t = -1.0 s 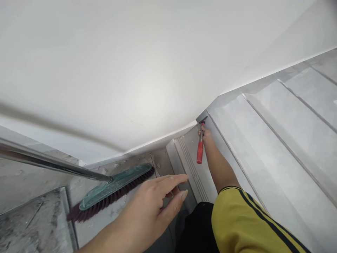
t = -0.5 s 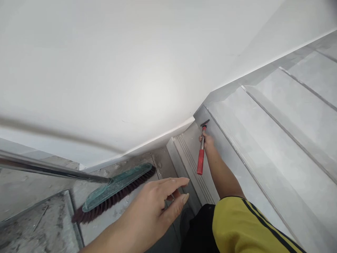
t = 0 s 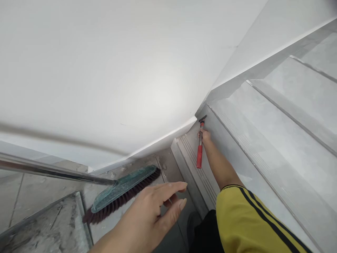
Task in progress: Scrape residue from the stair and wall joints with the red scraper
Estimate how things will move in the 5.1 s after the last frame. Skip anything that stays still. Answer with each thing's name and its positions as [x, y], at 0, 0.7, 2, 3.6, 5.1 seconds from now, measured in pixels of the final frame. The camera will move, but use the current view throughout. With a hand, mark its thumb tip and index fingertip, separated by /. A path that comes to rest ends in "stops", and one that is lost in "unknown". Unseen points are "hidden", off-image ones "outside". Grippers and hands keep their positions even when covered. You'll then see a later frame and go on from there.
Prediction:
red-handled scraper: [203, 142] [198, 137] [197, 142] [190, 131] [200, 123]
left hand: [184, 200]/[188, 186] [181, 191]/[185, 182] [188, 196]/[186, 186] [195, 160]/[189, 158] [218, 132]/[211, 135]

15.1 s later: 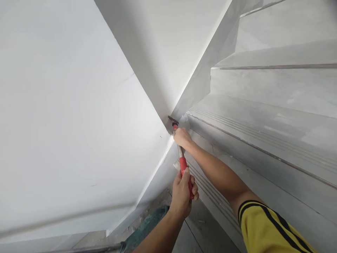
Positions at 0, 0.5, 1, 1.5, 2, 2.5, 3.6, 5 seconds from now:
red-handled scraper: [182, 155] [182, 149] [184, 155] [183, 155] [184, 148] [185, 149] [183, 151] [181, 151]
left hand: [189, 164]/[190, 169] [189, 163]/[190, 168] [190, 164]/[192, 168] [190, 164]/[190, 169] [193, 160]/[191, 166] [193, 158]/[192, 164] [191, 160]/[189, 166] [186, 164]/[187, 166]

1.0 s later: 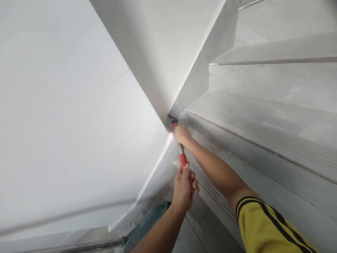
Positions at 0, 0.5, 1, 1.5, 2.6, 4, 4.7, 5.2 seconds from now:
red-handled scraper: [182, 153] [181, 153] [183, 146] [183, 147] [181, 149] [179, 149] [181, 151] [183, 149]
left hand: [188, 162]/[190, 165] [188, 162]/[189, 166] [191, 158]/[190, 163] [192, 155]/[190, 161] [189, 157]/[188, 164] [185, 162]/[185, 164] [186, 162]/[188, 164] [188, 161]/[189, 162]

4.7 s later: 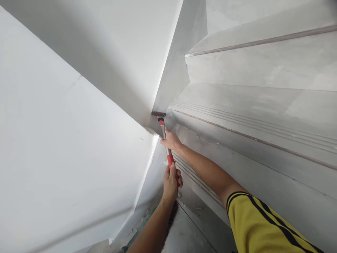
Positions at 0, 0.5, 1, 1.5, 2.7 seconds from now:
red-handled scraper: [169, 151] [170, 149] [169, 154] [172, 154] [192, 153]
left hand: [174, 163]/[177, 164] [175, 162]/[178, 161] [175, 164]/[178, 163] [177, 166]/[180, 170] [199, 185]/[201, 191]
right hand: [164, 141]/[166, 128] [164, 139]/[167, 126] [164, 142]/[167, 130] [165, 145]/[166, 135] [182, 144]/[181, 134]

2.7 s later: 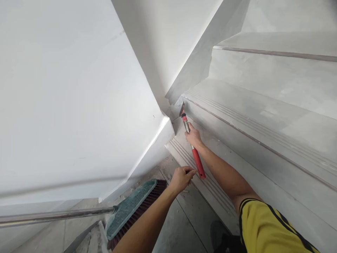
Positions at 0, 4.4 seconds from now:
red-handled scraper: [193, 143] [210, 92]
right hand: [186, 132]/[187, 124] [187, 93]/[191, 95]

